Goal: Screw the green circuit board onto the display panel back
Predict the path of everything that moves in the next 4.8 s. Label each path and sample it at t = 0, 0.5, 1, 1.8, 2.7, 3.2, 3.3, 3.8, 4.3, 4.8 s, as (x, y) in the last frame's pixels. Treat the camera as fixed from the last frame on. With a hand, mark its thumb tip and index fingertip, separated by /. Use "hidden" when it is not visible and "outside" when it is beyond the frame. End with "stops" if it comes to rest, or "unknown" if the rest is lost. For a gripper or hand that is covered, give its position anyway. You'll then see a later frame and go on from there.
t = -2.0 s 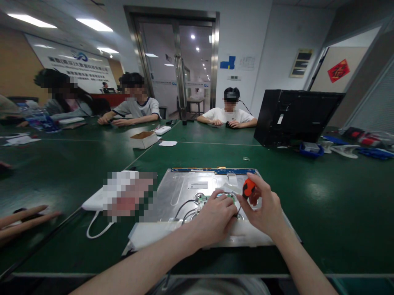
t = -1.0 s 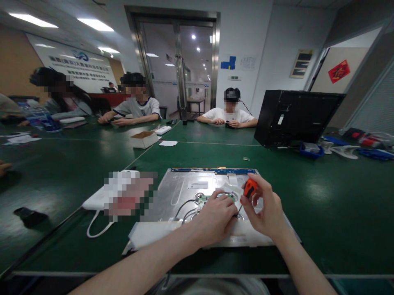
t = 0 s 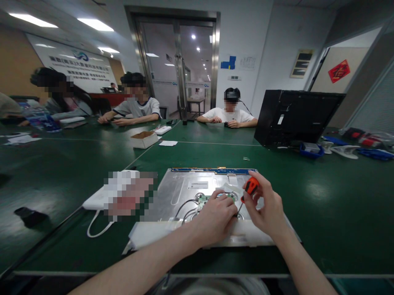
right hand: (246, 193)/(247, 174) (242, 194)/(245, 175) (241, 193)/(246, 175) (241, 192)/(245, 175) (243, 193)/(244, 173) (243, 192)/(247, 179) (243, 191)/(246, 178) (248, 191)/(248, 178) (245, 191)/(252, 180) (244, 192)/(253, 180)

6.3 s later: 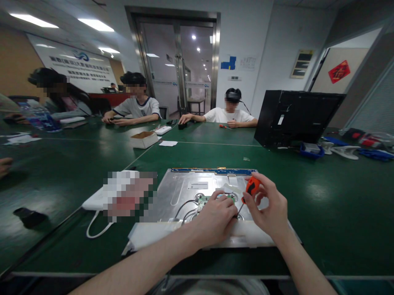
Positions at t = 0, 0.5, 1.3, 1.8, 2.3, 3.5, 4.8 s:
right hand: (245, 192)/(250, 176) (245, 191)/(252, 179) (245, 190)/(247, 177) (243, 192)/(253, 183) (250, 190)/(247, 177) (245, 193)/(257, 183) (247, 192)/(249, 181)

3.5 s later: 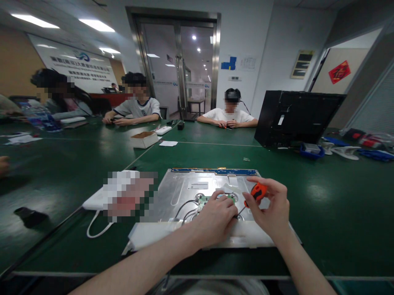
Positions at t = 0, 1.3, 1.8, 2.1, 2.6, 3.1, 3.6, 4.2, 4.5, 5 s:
orange and black screwdriver: (254, 196) (251, 194) (253, 197) (247, 193) (252, 195) (247, 191) (247, 192) (253, 195) (246, 190) (249, 192)
right hand: (245, 193)/(257, 183) (247, 192)/(250, 181) (244, 195)/(253, 182) (247, 191)/(244, 178) (244, 193)/(256, 179) (247, 192)/(249, 177) (250, 190)/(246, 178) (247, 192)/(255, 180) (251, 190)/(247, 174) (246, 190)/(248, 178)

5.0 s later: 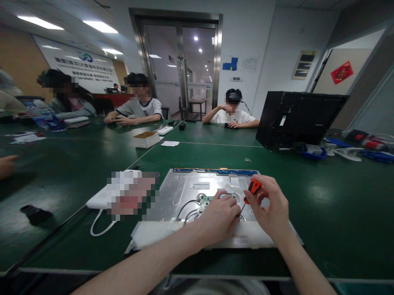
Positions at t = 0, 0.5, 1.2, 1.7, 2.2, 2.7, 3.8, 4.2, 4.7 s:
left hand: (236, 216)/(236, 219) (236, 217)/(236, 219) (239, 217)/(239, 218) (237, 217)/(237, 218) (237, 218)/(238, 217) (237, 219)/(242, 214) (238, 218)/(242, 214) (237, 219)/(243, 212) (236, 220)/(237, 219)
right hand: (248, 190)/(251, 178) (247, 193)/(259, 182) (244, 194)/(250, 174) (249, 192)/(254, 173) (246, 193)/(251, 175) (246, 195)/(250, 175) (246, 193)/(250, 175) (244, 193)/(250, 175) (251, 192)/(259, 175)

